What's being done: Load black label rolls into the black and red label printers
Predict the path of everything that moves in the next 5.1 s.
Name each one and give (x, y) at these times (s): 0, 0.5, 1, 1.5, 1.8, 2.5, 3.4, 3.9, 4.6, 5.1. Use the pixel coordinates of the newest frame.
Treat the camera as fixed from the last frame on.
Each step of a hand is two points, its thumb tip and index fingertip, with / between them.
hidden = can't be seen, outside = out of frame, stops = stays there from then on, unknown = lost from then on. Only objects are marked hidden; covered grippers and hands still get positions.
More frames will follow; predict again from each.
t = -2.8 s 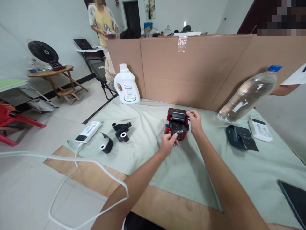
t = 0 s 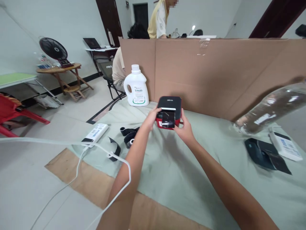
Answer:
red label printer: (169, 112) (135, 112) stops
black label printer: (263, 154) (263, 154) (263, 154) (258, 152) (236, 149) (184, 140) (185, 142) stops
left hand: (162, 109)/(164, 106) (129, 108)/(130, 108) (133, 109)/(130, 101) (134, 134)/(133, 127) (148, 134)/(148, 127) (175, 149)/(178, 138) (172, 142)/(179, 136) stops
right hand: (170, 124)/(179, 108) (135, 119)/(142, 107) (178, 127)/(183, 117) (253, 148)/(273, 145) unknown

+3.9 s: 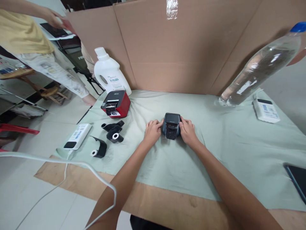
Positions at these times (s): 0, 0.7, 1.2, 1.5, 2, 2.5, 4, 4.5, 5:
black label roll: hidden hidden hidden hidden hidden (172, 127) (126, 121) (128, 126) (128, 126)
black label roll: (110, 127) (110, 127) (110, 127) (110, 127) (110, 127) (110, 127) (110, 127) (110, 127) (107, 116)
left hand: (158, 128)/(165, 121) (158, 127)/(165, 121) (158, 128)/(166, 121) (159, 128)/(165, 121) (164, 126)/(166, 120) (165, 126)/(166, 120) unknown
right hand: (180, 122)/(178, 116) (180, 122)/(179, 117) (180, 122)/(178, 116) (180, 122)/(178, 116) (182, 124)/(178, 119) (181, 121)/(178, 112) (124, 120)/(125, 118) (109, 122)/(109, 120) (104, 116)/(104, 111)

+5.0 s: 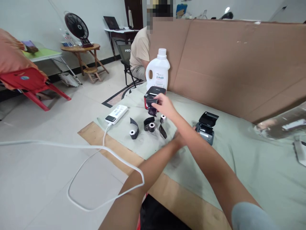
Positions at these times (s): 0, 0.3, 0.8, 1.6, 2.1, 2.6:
black label printer: (209, 134) (209, 136) (220, 132) (219, 130) (218, 132) (218, 133)
black label roll: (153, 106) (201, 118) (202, 130) (205, 134) hidden hidden
right hand: (152, 105)/(152, 101) (208, 114)/(205, 114) (208, 126)/(204, 124) (212, 121)/(216, 116) (207, 131)/(206, 124) (202, 129)/(206, 124)

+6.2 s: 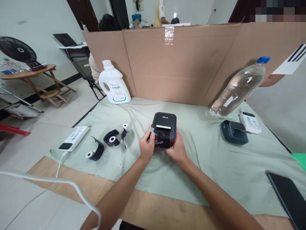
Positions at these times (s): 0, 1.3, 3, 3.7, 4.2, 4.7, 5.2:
black label roll: hidden hidden (164, 132) (163, 131) (133, 116) (88, 135) (98, 128)
left hand: (153, 132)/(153, 126) (152, 132)/(154, 129) (156, 131)/(150, 133) (164, 130)/(169, 128) (135, 117)/(132, 113) (95, 134)/(88, 134) (102, 127)/(98, 127)

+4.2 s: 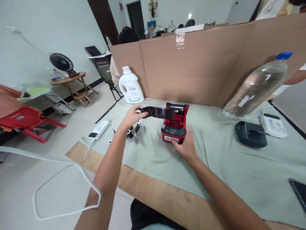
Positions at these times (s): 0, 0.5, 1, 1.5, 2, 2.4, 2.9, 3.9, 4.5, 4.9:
black label roll: (146, 112) (111, 126) (118, 121) (120, 125) stops
black label roll: (111, 142) (111, 142) (111, 142) (111, 142) (113, 143) (123, 136) (163, 126) (173, 124) stops
left hand: (147, 113)/(145, 110) (115, 127)/(110, 126) (121, 121)/(117, 122) (120, 125)/(117, 120) (114, 148)/(114, 143) (129, 139)/(125, 133) (166, 127)/(166, 116) (171, 140)/(170, 128) (174, 139)/(177, 138) (173, 139)/(176, 138)
right hand: (172, 139)/(182, 125) (171, 139)/(181, 125) (171, 138)/(181, 126) (171, 139)/(182, 125) (171, 139)/(181, 126) (172, 138)/(185, 123) (166, 125)/(163, 121) (176, 118)/(174, 117) (175, 123)/(174, 125) (178, 120)/(175, 120)

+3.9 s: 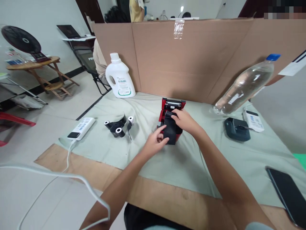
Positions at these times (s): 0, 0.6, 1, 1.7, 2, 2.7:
left hand: (169, 138)/(167, 126) (172, 137)/(174, 136) (171, 137)/(173, 136) (171, 138)/(172, 138) (171, 138)/(171, 138) (162, 126)/(159, 127)
right hand: (173, 115)/(170, 114) (171, 120)/(169, 122) (174, 117)/(170, 117) (184, 106)/(184, 105) (184, 104)/(183, 106) (180, 121)/(181, 114)

